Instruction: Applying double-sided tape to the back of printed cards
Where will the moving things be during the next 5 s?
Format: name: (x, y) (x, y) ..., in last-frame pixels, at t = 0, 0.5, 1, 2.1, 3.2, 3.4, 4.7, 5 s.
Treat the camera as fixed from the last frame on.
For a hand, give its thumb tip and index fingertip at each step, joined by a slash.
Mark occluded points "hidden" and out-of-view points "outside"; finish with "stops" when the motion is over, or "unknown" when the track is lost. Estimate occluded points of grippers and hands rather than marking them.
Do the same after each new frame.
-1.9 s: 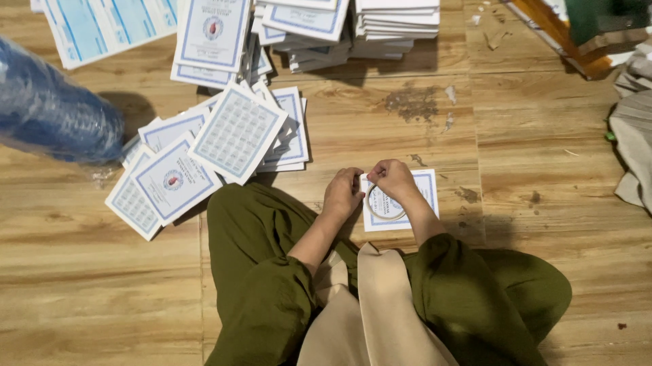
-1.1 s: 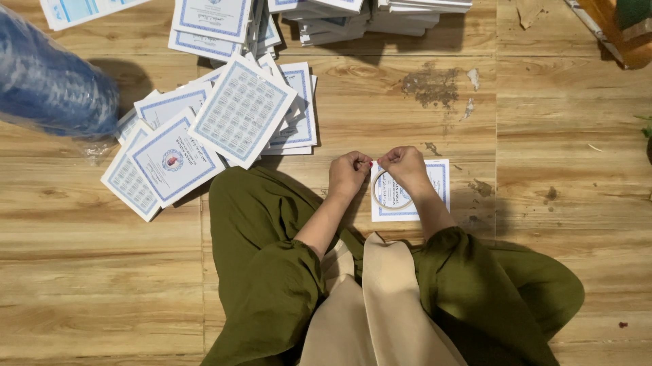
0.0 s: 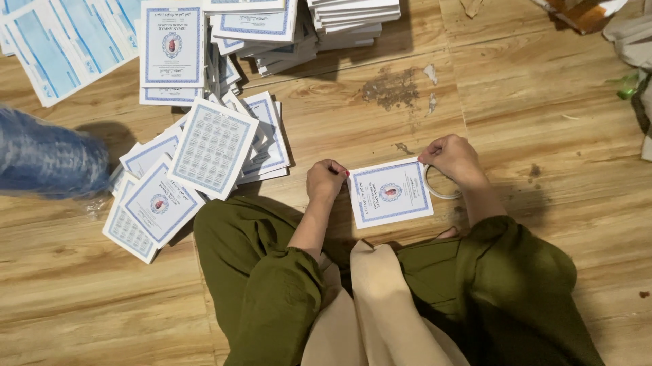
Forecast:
roll of white double-sided tape: (442, 181) (441, 179) (440, 181) (473, 193) (375, 205) (373, 206) (438, 188) (449, 187)
white card with blue printed border: (390, 192) (390, 192) (390, 190) (389, 191) (374, 153) (374, 152) stops
left hand: (344, 175)/(345, 173) (345, 174)/(345, 172) (413, 182)/(405, 151) (368, 201)/(359, 163) (342, 186)/(345, 169) (342, 186)/(345, 170) (343, 178)/(342, 155) (343, 179)/(345, 157)
right hand: (421, 159)/(426, 156) (424, 154)/(427, 154) (424, 154)/(426, 154) (468, 147)/(484, 155) (360, 186)/(361, 182) (356, 187)/(358, 183) (414, 174)/(415, 169) (425, 170)/(430, 165)

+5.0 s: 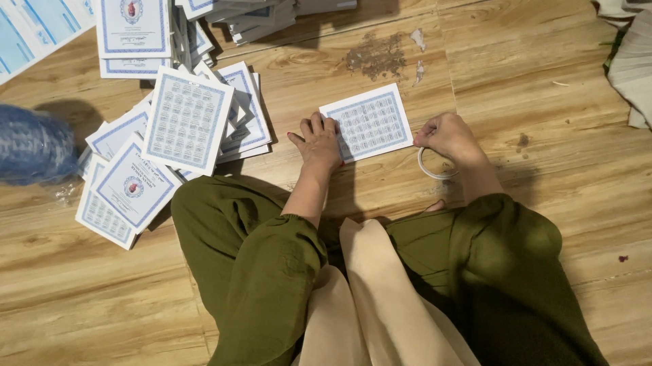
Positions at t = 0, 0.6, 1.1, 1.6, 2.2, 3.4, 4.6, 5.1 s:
roll of white double-sided tape: (440, 160) (436, 160) (433, 163) (426, 163) (446, 172) (437, 149) (343, 170) (341, 170)
white card with blue printed border: (367, 123) (366, 123) (366, 125) (354, 125) (350, 112) (128, 29) stops
white card with blue printed border: (187, 121) (187, 121) (187, 121) (187, 121) (187, 121) outside (366, 173) (366, 173)
left hand: (330, 155)/(331, 131) (328, 157)/(331, 130) (404, 196)/(390, 148) (394, 186)/(396, 145) (351, 135)/(354, 122) outside (317, 159)/(319, 146) (316, 155)/(320, 149)
right hand: (415, 142)/(421, 138) (414, 140)/(418, 138) (415, 137)/(419, 139) (400, 150)/(401, 146) (425, 129)/(467, 109) (430, 131)/(434, 122) (330, 144)/(332, 144) (325, 144)/(329, 144)

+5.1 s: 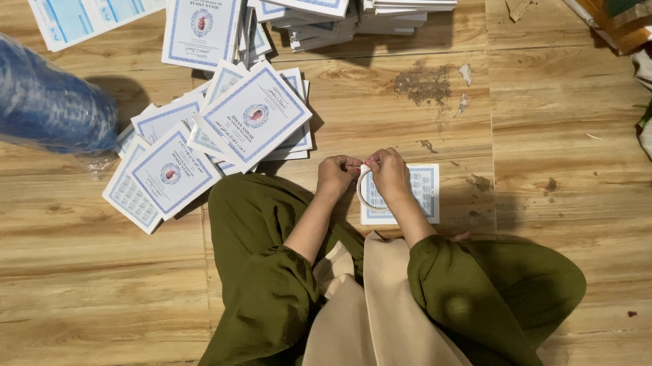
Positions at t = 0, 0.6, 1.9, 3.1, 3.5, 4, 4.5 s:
roll of white double-sided tape: (378, 189) (394, 193) (462, 192) (489, 187) (469, 188) (454, 193) (384, 203)
white card with blue printed border: (400, 194) (400, 194) (400, 194) (398, 198) (391, 199) (389, 148) (391, 149)
left hand: (354, 171)/(360, 165) (360, 168)/(361, 166) (362, 169)/(362, 168) (426, 210)/(440, 166) (375, 197)/(371, 172) (373, 192)/(375, 165) (357, 179)/(362, 160)
right hand: (369, 162)/(372, 163) (373, 166)/(379, 162) (445, 166)/(447, 166) (459, 160)/(461, 158) (469, 167)/(476, 154) (456, 169)/(448, 173) (368, 179)/(370, 179)

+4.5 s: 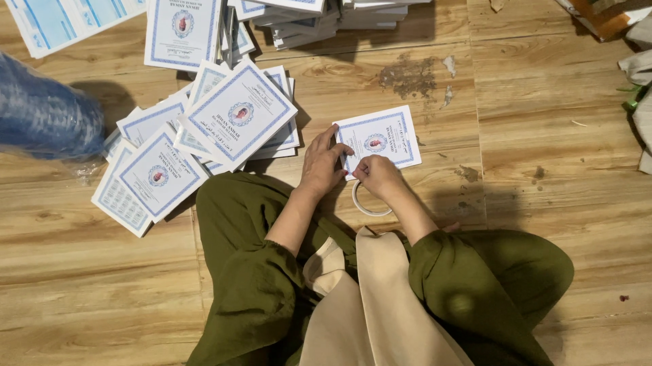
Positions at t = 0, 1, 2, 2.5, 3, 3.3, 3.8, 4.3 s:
roll of white double-sided tape: (373, 196) (374, 199) (446, 177) (445, 178) (443, 181) (440, 184) (462, 194) (461, 184)
white card with blue printed border: (377, 142) (377, 141) (378, 143) (378, 143) (380, 140) (378, 142) (376, 138) (277, 28)
left hand: (344, 173)/(349, 155) (346, 177)/(349, 154) (342, 177)/(350, 153) (338, 173)/(351, 153) (390, 206)/(359, 168) (429, 196)/(422, 157) (375, 170)/(379, 146) (241, 84)/(249, 59)
right hand: (356, 173)/(358, 173) (356, 177)/(357, 175) (425, 158)/(429, 156) (427, 158)/(428, 156) (428, 157)/(428, 157) (424, 162)/(425, 160) (440, 151)/(461, 157) (458, 141)/(484, 131)

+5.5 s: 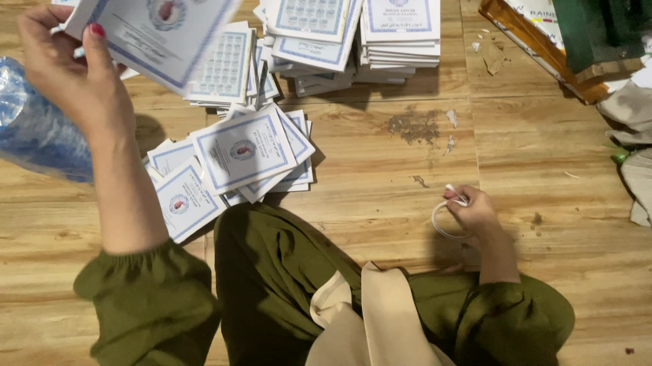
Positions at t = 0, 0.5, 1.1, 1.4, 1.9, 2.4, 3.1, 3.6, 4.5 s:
roll of white double-sided tape: (452, 220) (449, 232) (385, 240) (385, 240) (386, 239) (440, 217) (446, 221) (445, 222) (440, 230)
white card with blue printed border: (161, 18) (385, 191) (382, 189) stops
left hand: (86, 27)/(75, 29) (355, 185)/(343, 161) (353, 217)/(356, 213) (353, 218)/(355, 213) (354, 225)/(355, 214) (349, 212)/(352, 201) (351, 211)/(353, 198) (351, 212)/(353, 197) (425, 246)/(425, 204)
right hand: (449, 201)/(447, 196) (452, 206)/(445, 210) (366, 225)/(367, 227) (369, 223)/(367, 227) (369, 224)/(366, 226) (417, 211)/(420, 207) (429, 203)/(430, 202) (430, 202)/(430, 202) (426, 210)/(425, 207)

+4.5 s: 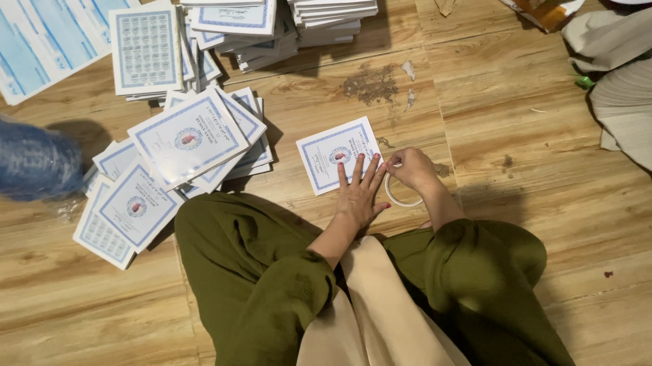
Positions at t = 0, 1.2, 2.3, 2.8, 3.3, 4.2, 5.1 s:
roll of white double-sided tape: (405, 187) (430, 189) (337, 189) (370, 168) (409, 155) (416, 156) (407, 176)
white card with blue printed border: (340, 156) (361, 184) (363, 185) (363, 185) (363, 185) (363, 185) (351, 181)
left hand: (390, 206)/(384, 164) (339, 160)/(334, 145) (313, 178)/(315, 171) (315, 172)/(316, 171) (316, 173)/(318, 170) (317, 173)/(317, 171) (363, 175)/(333, 144)
right hand: (389, 170)/(388, 167) (414, 161)/(418, 164) (320, 169)/(320, 169) (337, 163)/(349, 160) (384, 142)/(388, 140) (392, 136)/(391, 136) (392, 151)/(391, 153)

